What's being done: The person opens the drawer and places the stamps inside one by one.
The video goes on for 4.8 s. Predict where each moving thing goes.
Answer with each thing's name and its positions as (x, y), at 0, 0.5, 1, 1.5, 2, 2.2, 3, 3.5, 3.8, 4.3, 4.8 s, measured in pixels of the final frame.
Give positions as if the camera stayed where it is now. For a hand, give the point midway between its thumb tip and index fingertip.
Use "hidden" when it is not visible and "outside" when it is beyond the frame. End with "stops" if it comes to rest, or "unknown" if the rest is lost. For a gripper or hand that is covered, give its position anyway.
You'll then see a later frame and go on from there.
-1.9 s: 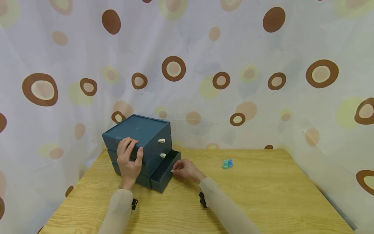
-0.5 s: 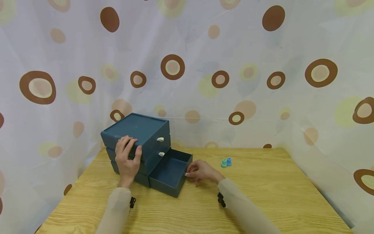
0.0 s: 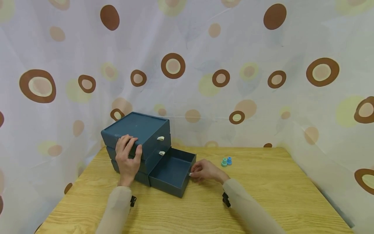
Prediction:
right hand: (195, 172) (196, 172) (199, 171) (210, 167) (221, 165) (226, 165) (233, 159) (232, 158) (231, 158) (232, 160) (234, 157)

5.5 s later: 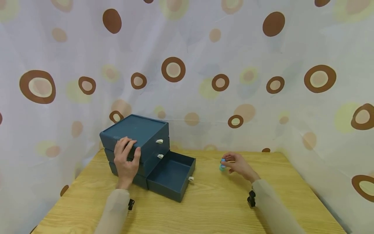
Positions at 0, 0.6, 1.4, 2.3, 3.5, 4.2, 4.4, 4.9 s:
small blue stamp: (223, 162) (213, 165) (201, 161) (191, 158) (178, 162) (176, 164) (176, 165) (175, 168)
right hand: (225, 160) (215, 160) (204, 157) (194, 154) (182, 159) (181, 160) (180, 161) (180, 164)

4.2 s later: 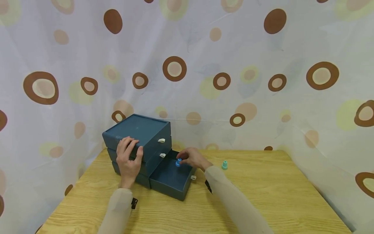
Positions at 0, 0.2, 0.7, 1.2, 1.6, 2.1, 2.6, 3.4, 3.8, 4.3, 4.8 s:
right hand: (183, 159) (182, 160) (182, 163) (180, 162) (181, 160) (184, 159) (195, 158) (210, 164) (218, 162) (225, 161) (228, 162)

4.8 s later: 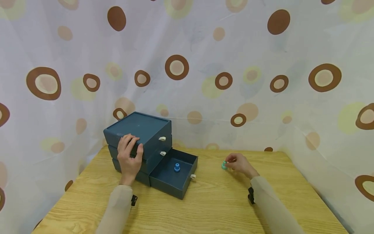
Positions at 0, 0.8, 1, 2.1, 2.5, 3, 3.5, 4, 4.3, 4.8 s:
small mint green stamp: (224, 165) (224, 166) (225, 165) (219, 161) (216, 163) (211, 162) (206, 162) (200, 159) (194, 159) (188, 160)
right hand: (228, 161) (227, 162) (227, 162) (222, 158) (219, 159) (215, 159) (209, 159) (203, 155) (198, 155) (191, 157)

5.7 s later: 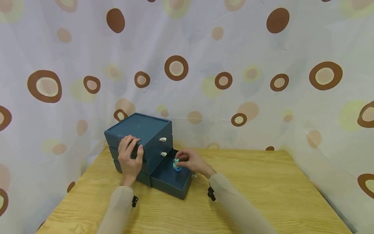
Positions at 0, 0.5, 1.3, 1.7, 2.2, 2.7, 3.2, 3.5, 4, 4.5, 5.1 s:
dark blue drawer with white pull tab: (175, 174) (175, 174) (175, 174) (175, 174) (175, 174) (175, 174) (175, 174) (175, 174) (173, 173) (170, 173) (166, 171)
small mint green stamp: (176, 164) (173, 167) (172, 173) stops
right hand: (180, 160) (177, 164) (177, 170) (177, 167) (185, 159) (195, 165) (197, 172) (198, 174) (194, 174) (187, 172) (178, 168)

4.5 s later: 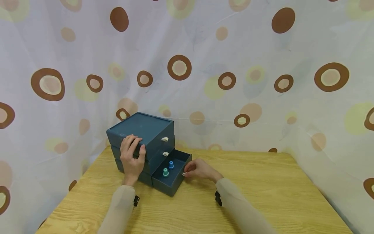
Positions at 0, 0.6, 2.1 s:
dark blue drawer with white pull tab: (172, 173) (168, 171) (162, 171)
right hand: (189, 172) (180, 168) (172, 165)

